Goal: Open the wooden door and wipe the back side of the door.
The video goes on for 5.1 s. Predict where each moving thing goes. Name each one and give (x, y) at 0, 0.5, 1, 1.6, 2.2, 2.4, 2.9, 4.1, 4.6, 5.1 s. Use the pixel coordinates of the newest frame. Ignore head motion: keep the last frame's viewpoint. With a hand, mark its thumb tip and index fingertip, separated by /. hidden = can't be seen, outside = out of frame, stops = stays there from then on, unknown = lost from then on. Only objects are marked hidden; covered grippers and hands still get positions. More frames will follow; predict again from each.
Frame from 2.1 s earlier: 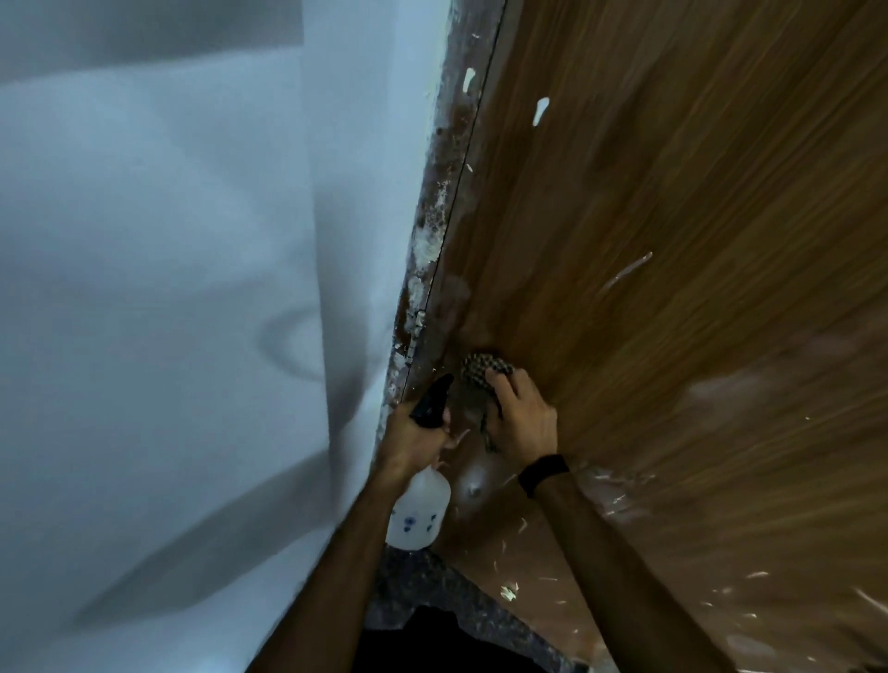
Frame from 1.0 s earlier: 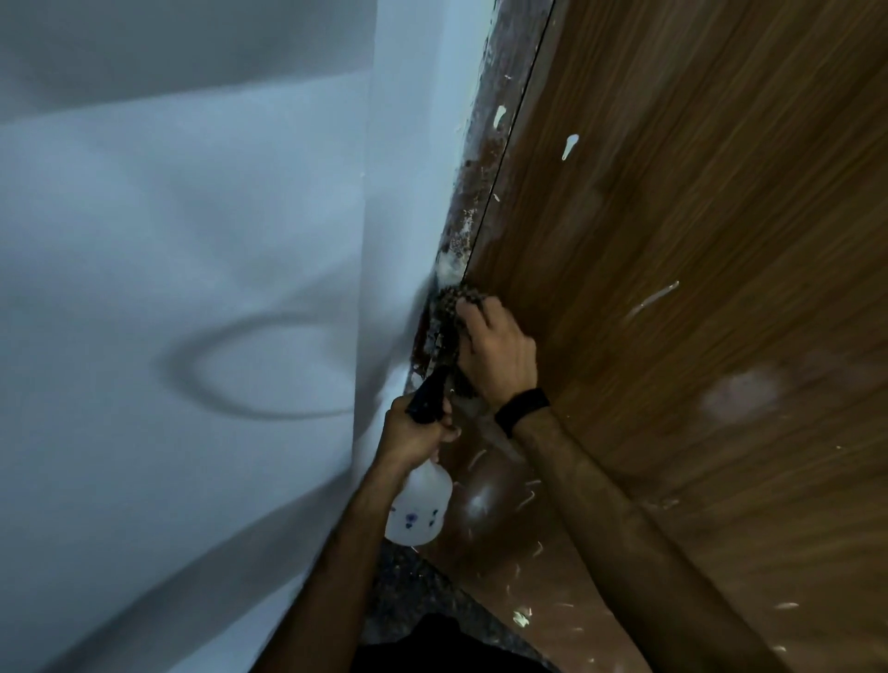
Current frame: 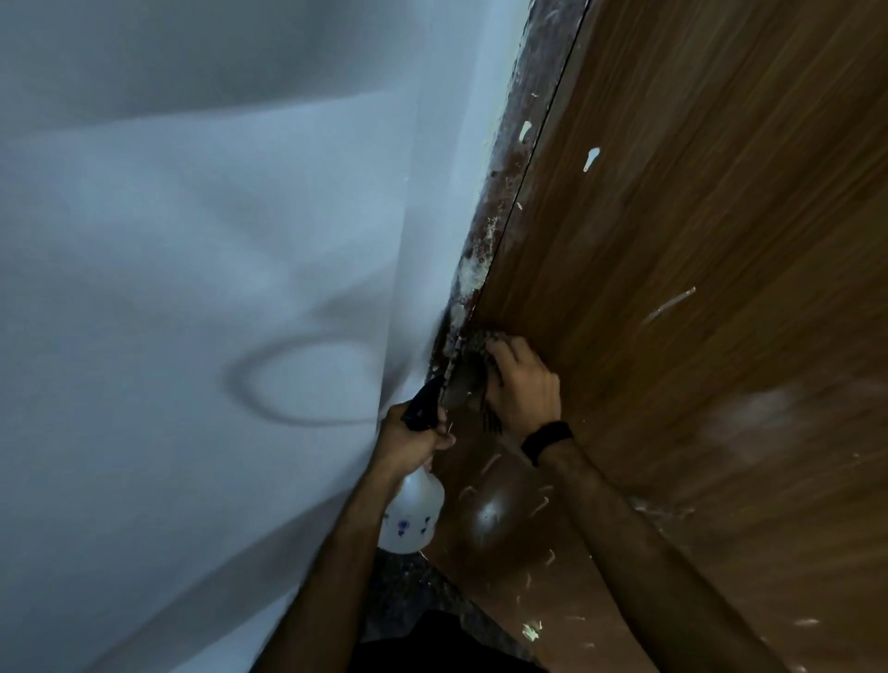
white spray bottle with blue flowers: (413, 495) (441, 446) (449, 393) (468, 344) (507, 249) (529, 193) (566, 114) outside outside outside
black and white checkered cloth: (480, 354) (488, 323) (498, 254) (527, 215) (585, 7) outside outside outside outside hidden
left hand: (449, 442)/(447, 424) (480, 393)/(479, 374) (488, 336)/(481, 323) (524, 281)/(516, 264) (571, 169)/(575, 122) (600, 91)/(610, 34) outside outside outside unknown
right hand: (501, 379)/(495, 351) (504, 354)/(503, 322) (507, 290)/(510, 255) (522, 253)/(528, 211) (594, 101)/outside outside outside outside outside unknown

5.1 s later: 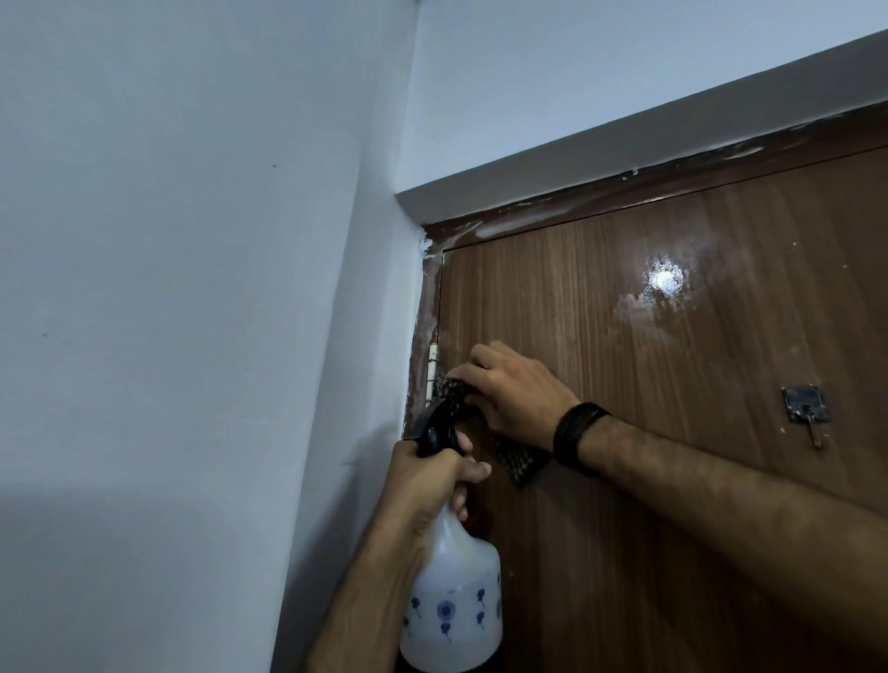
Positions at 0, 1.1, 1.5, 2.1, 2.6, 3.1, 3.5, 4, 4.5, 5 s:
white spray bottle with blue flowers: (451, 569) (456, 483) (511, 473) (497, 399) (468, 333) (466, 329) (458, 343) (492, 362) (606, 333) (779, 363)
black and white checkered cloth: (486, 423) (459, 296) (577, 271) (568, 262) (507, 248) (530, 213) (491, 225) (644, 184) (830, 162) outside
left hand: (479, 472)/(473, 450) (483, 399)/(473, 377) (551, 390)/(545, 370) (532, 327)/(529, 312) (499, 282)/(496, 266) (497, 275)/(494, 264) (477, 288)/(475, 280) (533, 299)/(535, 287) (653, 263)/(651, 248) (851, 280)/(850, 263)
right hand: (473, 394)/(452, 372) (477, 295)/(468, 276) (595, 277)/(591, 254) (586, 276)/(578, 251) (524, 256)/(517, 233) (548, 224)/(546, 199) (501, 221)/(497, 206) (663, 190)/(669, 165) (841, 164)/(855, 132) outside

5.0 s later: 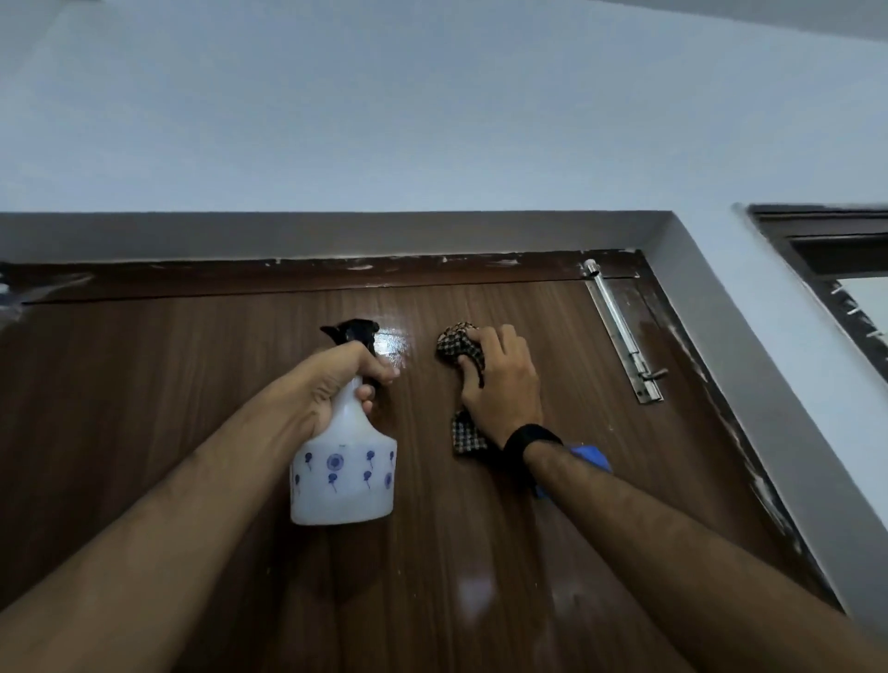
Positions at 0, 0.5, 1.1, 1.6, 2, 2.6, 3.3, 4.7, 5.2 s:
white spray bottle with blue flowers: (344, 450) (390, 452) (503, 524) (597, 455) (638, 420) (608, 399) (667, 439) outside hidden
black and white checkered cloth: (459, 352) (447, 349) (627, 385) (707, 313) (682, 311) (619, 274) (647, 313) outside outside
left hand: (393, 382)/(391, 370) (439, 384)/(441, 371) (551, 445)/(550, 431) (643, 375)/(641, 367) (671, 353)/(671, 349) (644, 344)/(645, 341) (693, 377)/(692, 369) outside outside
right hand: (465, 363)/(472, 341) (457, 356)/(458, 335) (636, 390)/(636, 369) (714, 312)/(727, 293) (688, 313)/(699, 295) (628, 277)/(624, 264) (658, 320)/(652, 305) outside outside

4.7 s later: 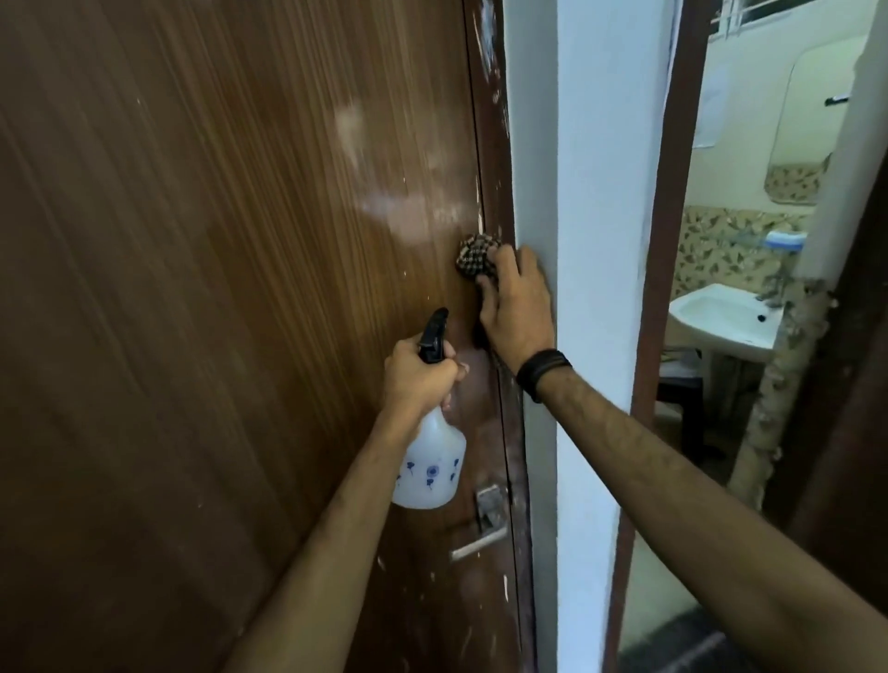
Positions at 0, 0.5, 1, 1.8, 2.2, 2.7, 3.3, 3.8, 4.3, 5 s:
white spray bottle with blue flowers: (430, 447) (443, 566) (474, 598) (477, 597) (476, 585) (456, 641) outside outside outside outside
black and white checkered cloth: (477, 261) (490, 371) (490, 379) (480, 468) (489, 399) (443, 445) (405, 477) (380, 476) (331, 548) (273, 584)
left hand: (454, 373)/(452, 361) (463, 485)/(462, 495) (490, 526)/(491, 503) (485, 526)/(475, 514) (483, 516)/(476, 500) (450, 567)/(442, 554) (407, 612)/(400, 601) (354, 641)/(346, 628) outside/(301, 672) outside
right hand: (491, 279)/(493, 265) (495, 378)/(503, 354) (501, 389)/(504, 375) (496, 490)/(486, 463) (502, 414)/(502, 397) (454, 457)/(452, 440) (417, 487)/(415, 470) (390, 487)/(395, 471) (347, 557)/(339, 538) (287, 591)/(285, 576)

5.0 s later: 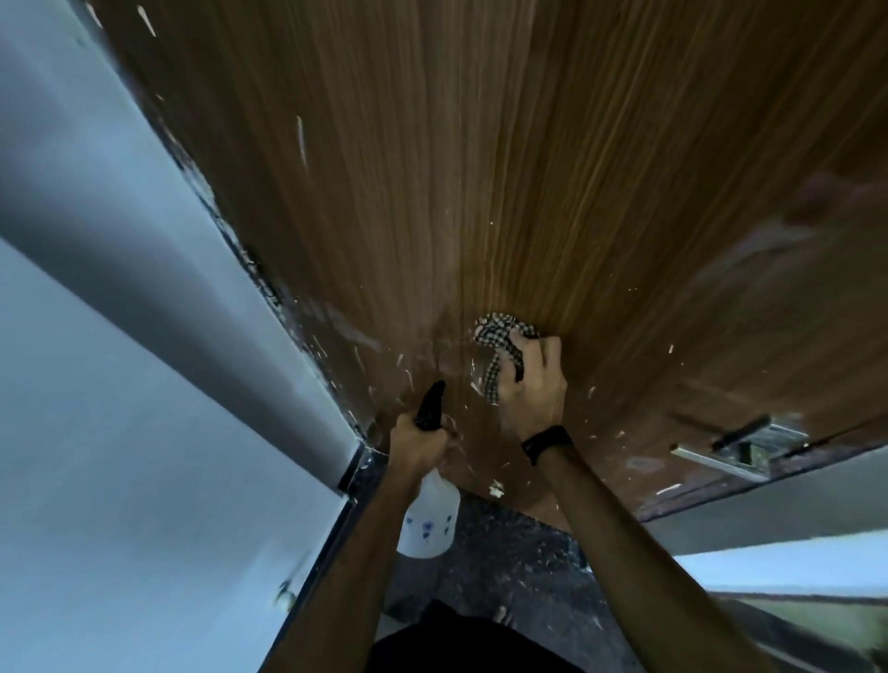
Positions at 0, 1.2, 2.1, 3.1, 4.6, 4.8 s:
white spray bottle with blue flowers: (429, 500) (330, 460) (398, 475) (485, 497) (542, 511) (551, 507)
black and white checkered cloth: (499, 337) (435, 351) (523, 410) (598, 436) (643, 479) (676, 482)
left hand: (449, 437)/(450, 419) (376, 414)/(370, 404) (449, 437)/(449, 423) (540, 475)/(546, 459) (602, 507)/(608, 500) (609, 504)/(620, 497)
right hand: (508, 353)/(513, 339) (450, 368)/(465, 366) (530, 420)/(544, 423) (618, 439)/(624, 451) (646, 481)/(655, 495) (691, 477)/(700, 490)

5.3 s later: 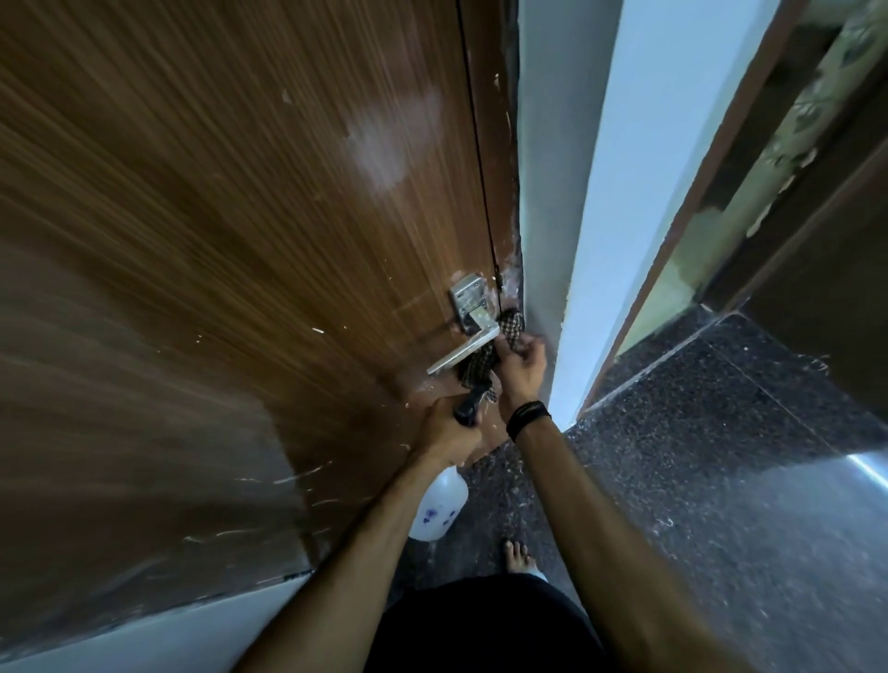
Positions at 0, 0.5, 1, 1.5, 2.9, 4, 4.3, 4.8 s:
white spray bottle with blue flowers: (441, 490) (443, 491) (457, 493) (452, 498) (450, 500) (425, 524) (419, 519) (413, 513)
black and white checkered cloth: (502, 337) (511, 314) (504, 293) (496, 285) (473, 326) (466, 336) (470, 330) (462, 337)
left hand: (477, 431)/(481, 424) (475, 437)/(480, 419) (484, 419)/(487, 415) (477, 426)/(475, 413) (469, 433)/(463, 412) (456, 453)/(449, 449) (451, 444)/(452, 431) (444, 447)/(431, 430)
right hand: (497, 336)/(513, 339) (507, 323)/(517, 318) (517, 313)/(515, 304) (517, 299)/(513, 286) (479, 318)/(484, 313) (475, 333)/(489, 327) (480, 314)/(509, 310) (461, 328)/(499, 338)

